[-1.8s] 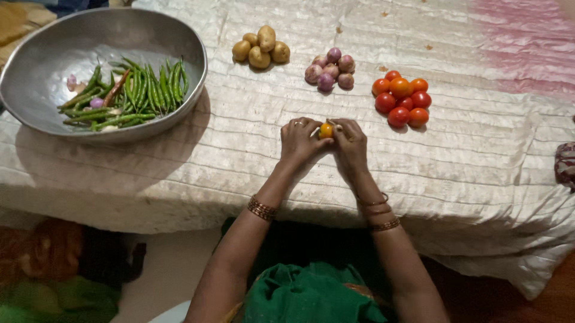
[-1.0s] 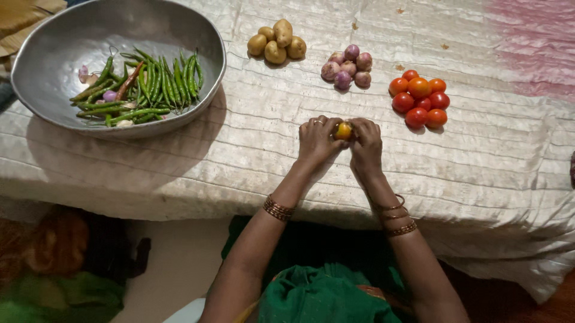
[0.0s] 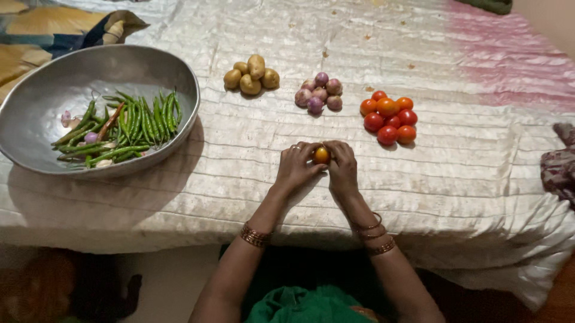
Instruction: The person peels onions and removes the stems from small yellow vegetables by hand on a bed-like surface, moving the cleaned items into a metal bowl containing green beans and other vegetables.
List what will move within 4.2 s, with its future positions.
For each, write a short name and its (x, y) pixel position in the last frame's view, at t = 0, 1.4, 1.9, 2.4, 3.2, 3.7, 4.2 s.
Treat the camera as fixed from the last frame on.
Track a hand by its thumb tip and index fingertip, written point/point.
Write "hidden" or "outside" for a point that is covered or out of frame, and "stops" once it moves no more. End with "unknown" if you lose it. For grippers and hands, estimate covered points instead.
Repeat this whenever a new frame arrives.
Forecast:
small orange-red tomato: (321, 155) hidden (319, 141) (307, 124) (316, 143) (319, 142) (309, 130)
small pale wiping cloth: hidden (315, 136) (316, 129) (311, 114) (316, 135) (324, 130) (318, 142)
left hand: (328, 171)/(319, 145) (315, 152)/(314, 135) (324, 154)/(325, 123) (309, 126)/(309, 120) (313, 133)/(328, 140) (320, 148)/(324, 136) (313, 140)/(308, 121)
right hand: (330, 158)/(324, 144) (312, 158)/(309, 144) (320, 128)/(312, 128) (315, 128)/(314, 111) (321, 125)/(316, 134) (333, 121)/(324, 129) (323, 124)/(317, 129)

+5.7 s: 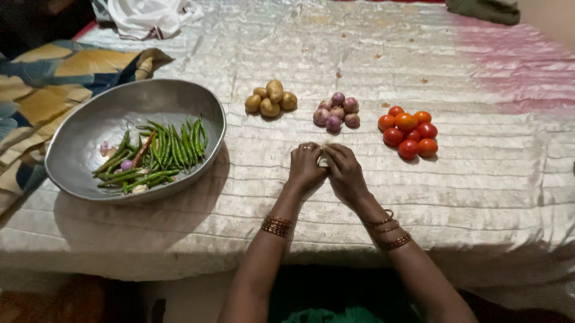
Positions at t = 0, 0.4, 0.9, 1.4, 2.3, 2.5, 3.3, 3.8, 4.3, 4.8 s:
small pale wiping cloth: (323, 160) (332, 154) (329, 156) (320, 151) (339, 148) (339, 149) (338, 151) (331, 145) (338, 149) (329, 146)
right hand: (328, 164)/(324, 150) (338, 153)/(334, 148) (334, 157)/(328, 147) (321, 170)/(319, 156) (344, 152)/(347, 141) (341, 153)/(342, 144) (346, 156)/(339, 145) (337, 158)/(332, 144) (341, 157)/(338, 146) (329, 161)/(328, 146)

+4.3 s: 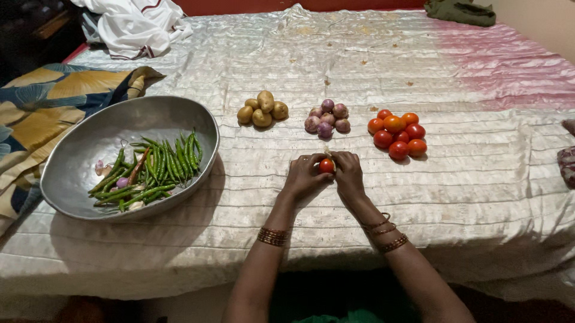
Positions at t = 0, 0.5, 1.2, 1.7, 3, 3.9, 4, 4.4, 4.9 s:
small pale wiping cloth: (330, 157) (321, 155) (327, 155) (320, 157) (327, 158) (327, 160) (326, 160) (313, 162) (322, 160)
left hand: (332, 178)/(328, 160) (330, 175)/(324, 154) (332, 177)/(326, 154) (327, 177)/(320, 147) (332, 177)/(317, 148) (329, 177)/(322, 158) (330, 177)/(324, 160) (321, 173)/(317, 162) (329, 174)/(325, 159)
right hand: (334, 165)/(330, 154) (322, 170)/(320, 155) (333, 165)/(328, 154) (320, 172)/(317, 157) (333, 162)/(327, 154) (331, 170)/(324, 160) (332, 173)/(323, 161) (317, 183)/(314, 162) (331, 176)/(323, 157)

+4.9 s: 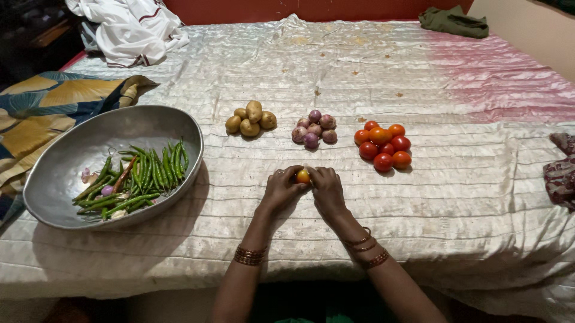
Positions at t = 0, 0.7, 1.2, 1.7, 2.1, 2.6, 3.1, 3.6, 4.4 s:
left hand: (310, 185)/(308, 169) (303, 185)/(299, 161) (306, 188)/(302, 165) (307, 192)/(300, 171) (307, 189)/(302, 168) (309, 192)/(305, 173) (312, 192)/(311, 172) (309, 190)/(303, 172) (311, 186)/(303, 173)
right hand: (315, 185)/(308, 166) (302, 190)/(299, 170) (312, 183)/(304, 165) (314, 179)/(310, 165) (310, 182)/(306, 167) (317, 179)/(313, 169) (318, 179)/(311, 168) (301, 193)/(301, 175) (316, 183)/(311, 171)

